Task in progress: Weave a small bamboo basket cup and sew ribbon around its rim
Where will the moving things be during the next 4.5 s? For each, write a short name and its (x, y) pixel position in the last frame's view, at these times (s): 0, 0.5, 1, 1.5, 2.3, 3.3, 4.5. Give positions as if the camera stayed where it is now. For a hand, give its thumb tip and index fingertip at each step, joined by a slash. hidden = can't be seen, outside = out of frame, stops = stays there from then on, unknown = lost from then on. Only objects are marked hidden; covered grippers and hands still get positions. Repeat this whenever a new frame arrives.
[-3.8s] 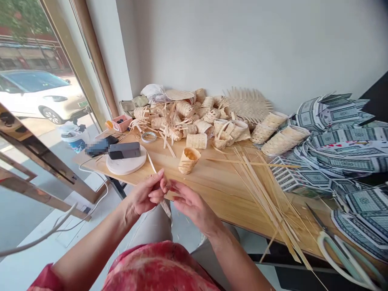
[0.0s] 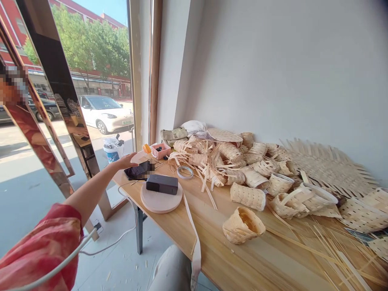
needle with dark thread: hidden hidden outside outside hidden hidden (270, 286)

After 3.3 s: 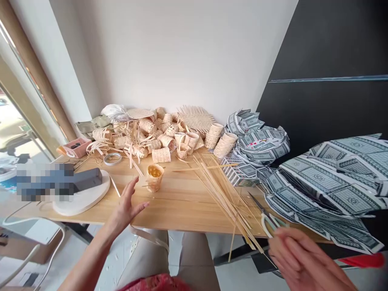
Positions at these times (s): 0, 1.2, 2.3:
left hand: (146, 200)/(139, 177) (158, 185)/(156, 168) (127, 250)/(135, 249)
right hand: (283, 237)/(279, 239) (166, 179)/(162, 178) unknown

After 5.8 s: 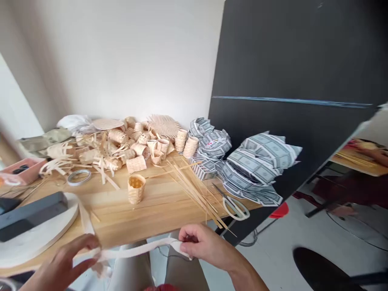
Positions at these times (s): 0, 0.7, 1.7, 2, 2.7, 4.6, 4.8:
white ribbon strip: (130, 251) (150, 264) (137, 230) (119, 223) (103, 216) (118, 212) (118, 212)
needle with dark thread: hidden hidden (168, 213) (234, 116) (230, 130) (368, 178) hidden
right hand: (182, 250)/(181, 253) (165, 262)/(166, 269) (178, 187)/(171, 190) (239, 127)/(230, 123) (231, 141)/(228, 135) (354, 183)/(362, 186) (353, 187)/(365, 189)

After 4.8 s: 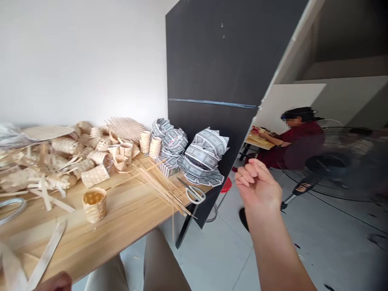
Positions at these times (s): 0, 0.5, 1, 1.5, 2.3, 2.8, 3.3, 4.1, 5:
white ribbon strip: (47, 255) outside (10, 281) (92, 217) (83, 204) (87, 205) (88, 203) (60, 251) (60, 255)
needle with dark thread: hidden hidden hidden (121, 229) (119, 221) (121, 221) (120, 221) (121, 226) (119, 226)

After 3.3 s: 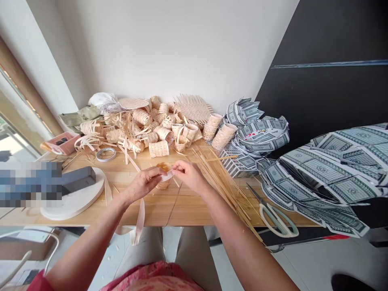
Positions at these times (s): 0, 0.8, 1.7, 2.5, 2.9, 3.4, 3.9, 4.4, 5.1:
white ribbon strip: (162, 177) (140, 212) (139, 214) (139, 218) (139, 219) (140, 219) (141, 221) (140, 221) (143, 215)
right hand: (172, 171)/(174, 173) (169, 177)/(168, 180) (168, 178)/(165, 176) (164, 180)/(163, 175) (168, 177)/(166, 179) (171, 178)/(167, 181) (168, 177)/(167, 177) (166, 178)/(164, 181) (165, 179)/(163, 182)

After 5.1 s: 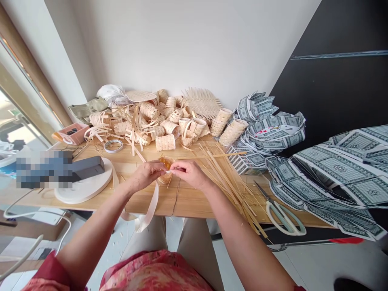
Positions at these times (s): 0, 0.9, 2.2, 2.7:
white ribbon strip: (153, 200) (150, 201) (152, 200) (161, 199)
left hand: (165, 172)/(168, 175) (166, 175)/(168, 172) (172, 165)/(171, 164) (182, 162)/(178, 164)
right hand: (172, 171)/(170, 174) (172, 170)/(171, 175) (174, 167)/(172, 163) (180, 164)/(181, 163)

